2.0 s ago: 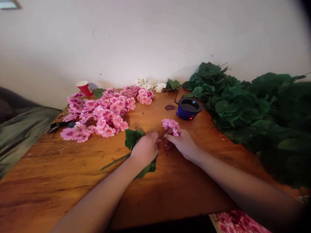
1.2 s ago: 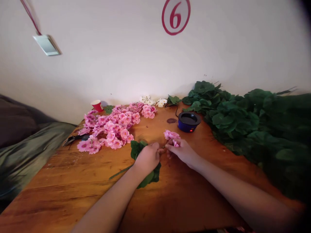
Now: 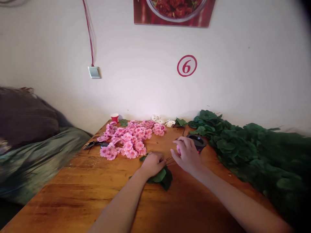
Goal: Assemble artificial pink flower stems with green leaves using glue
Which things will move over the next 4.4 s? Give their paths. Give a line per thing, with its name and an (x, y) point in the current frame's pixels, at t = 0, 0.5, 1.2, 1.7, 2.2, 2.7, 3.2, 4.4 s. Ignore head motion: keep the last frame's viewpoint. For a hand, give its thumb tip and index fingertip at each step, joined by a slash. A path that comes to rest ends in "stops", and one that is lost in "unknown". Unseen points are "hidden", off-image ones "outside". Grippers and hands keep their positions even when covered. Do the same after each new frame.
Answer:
green leafy stem: (159, 175) (159, 177) (158, 177) (159, 176) (165, 169) stops
pink blossom cluster: (159, 129) (159, 129) (160, 127) (163, 138) (168, 154) (171, 155) (169, 157) (170, 162)
left hand: (166, 161)/(162, 164) (167, 165)/(163, 166) (167, 164)/(163, 165) (169, 162)/(165, 163) (166, 154)/(170, 153) (173, 158)/(172, 160) (178, 162)/(176, 147) (176, 160)/(171, 155)
right hand: (173, 149)/(173, 143) (155, 139)/(156, 138) (158, 128)/(161, 128) unknown

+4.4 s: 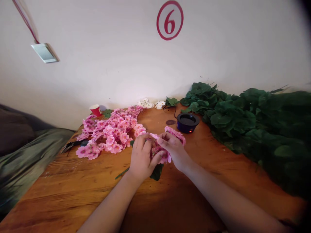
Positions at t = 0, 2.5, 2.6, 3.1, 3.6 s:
pink blossom cluster: (159, 150) (162, 164) (162, 164) (155, 163) (156, 166)
left hand: (161, 151)/(156, 146) (163, 158)/(164, 151) (163, 158)/(163, 151) (157, 155)/(160, 154) (163, 160)/(159, 165)
right hand: (158, 138)/(160, 141) (165, 146)/(160, 155) (164, 146)/(160, 156) (162, 153)/(153, 155) (158, 153)/(153, 161)

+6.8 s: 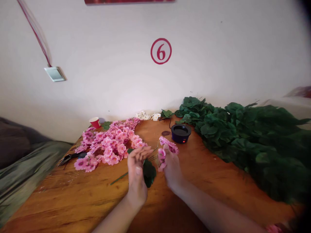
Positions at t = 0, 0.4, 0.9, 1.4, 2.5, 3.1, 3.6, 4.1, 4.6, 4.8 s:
pink blossom cluster: (162, 158) (169, 145) (173, 127) (182, 122) (182, 123) (182, 123) (182, 122) (185, 114) (175, 119) (163, 132)
left hand: (138, 166)/(142, 150) (148, 155)/(148, 158) (149, 156)/(148, 161) (148, 155)/(148, 159) (149, 154)/(147, 161) (147, 151)/(146, 158) (147, 151)/(145, 159) (144, 150)/(143, 158) (147, 152)/(146, 159) (147, 153)/(147, 159)
right hand: (165, 143)/(161, 159) (175, 133)/(169, 142) (171, 122)/(172, 130) (181, 117)/(184, 125) (179, 120)/(185, 124) (179, 121)/(185, 125) (179, 120)/(185, 124) (185, 109)/(191, 116) (173, 114)/(175, 123) (160, 125)/(163, 134)

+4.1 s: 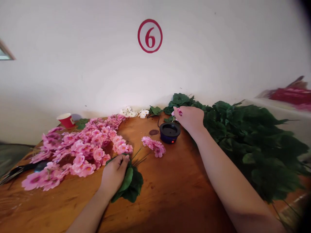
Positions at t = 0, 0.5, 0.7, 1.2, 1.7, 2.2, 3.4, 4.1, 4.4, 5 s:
green leafy stem: (126, 179) (130, 180) (130, 183) stops
pink blossom cluster: (177, 113) (165, 120) (150, 136) (143, 145) (145, 146) (146, 145) (146, 147) (142, 146) (140, 144) (144, 147)
left hand: (129, 156)/(127, 166) (132, 159)/(131, 167) (132, 160)/(132, 167) (135, 163)/(134, 169) stops
right hand: (177, 108)/(183, 116) (164, 114)/(165, 124) (148, 127)/(151, 137) (140, 139)/(143, 148) (141, 139)/(144, 148) (142, 138)/(144, 147) (144, 141)/(144, 148) (140, 141)/(142, 143) (136, 153)/(137, 150) (139, 154)/(144, 157)

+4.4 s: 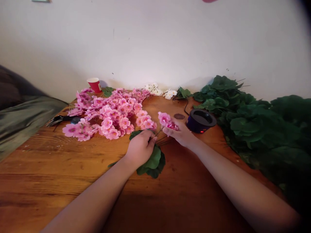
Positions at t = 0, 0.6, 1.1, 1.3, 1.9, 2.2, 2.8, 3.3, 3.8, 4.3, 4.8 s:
green leafy stem: (151, 157) (150, 155) (151, 157) (151, 157) (149, 153) (149, 150) (150, 148) (149, 149) (151, 154) stops
pink blossom cluster: (167, 122) (169, 126) (166, 129) (165, 130) (163, 124) (166, 123) hidden hidden (179, 129) stops
pink blossom cluster: (145, 121) (145, 121) (145, 121) (145, 121) (145, 121) (145, 121) (145, 121) (154, 111) (182, 120) (175, 133) (153, 130)
left hand: (154, 138)/(154, 142) (153, 139)/(152, 143) (152, 141)/(152, 144) (152, 141)/(152, 145) (150, 134)/(151, 136) (149, 136)/(147, 127) (148, 137)/(149, 129) (146, 136)/(148, 128) (154, 139)/(159, 133) (165, 148)/(168, 136) (154, 136)/(155, 129)
right hand: (162, 130)/(161, 127) (161, 132)/(166, 136) (164, 136)/(165, 138) (165, 137)/(167, 139) (161, 130)/(162, 131) (164, 126)/(166, 120) (154, 133)/(151, 129) (162, 119)/(157, 114) (198, 122)/(196, 115) (193, 130)/(185, 120) (186, 134)/(172, 126)

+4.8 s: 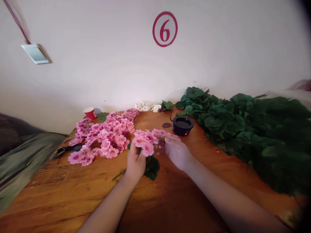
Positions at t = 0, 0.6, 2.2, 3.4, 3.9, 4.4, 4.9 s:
pink blossom cluster: (144, 142) (132, 140) (169, 158) (164, 158) (161, 165) (158, 176) (156, 172)
left hand: (145, 146)/(145, 141) (136, 142)/(140, 146) (168, 164)/(166, 147) (161, 158)/(165, 146) (161, 161)/(163, 144) (158, 166)/(165, 165) (168, 171)/(160, 171)
right hand: (165, 139)/(156, 136) (190, 130)/(183, 128) (166, 138)/(160, 146) (165, 139)/(162, 150) (158, 148)/(161, 156) unknown

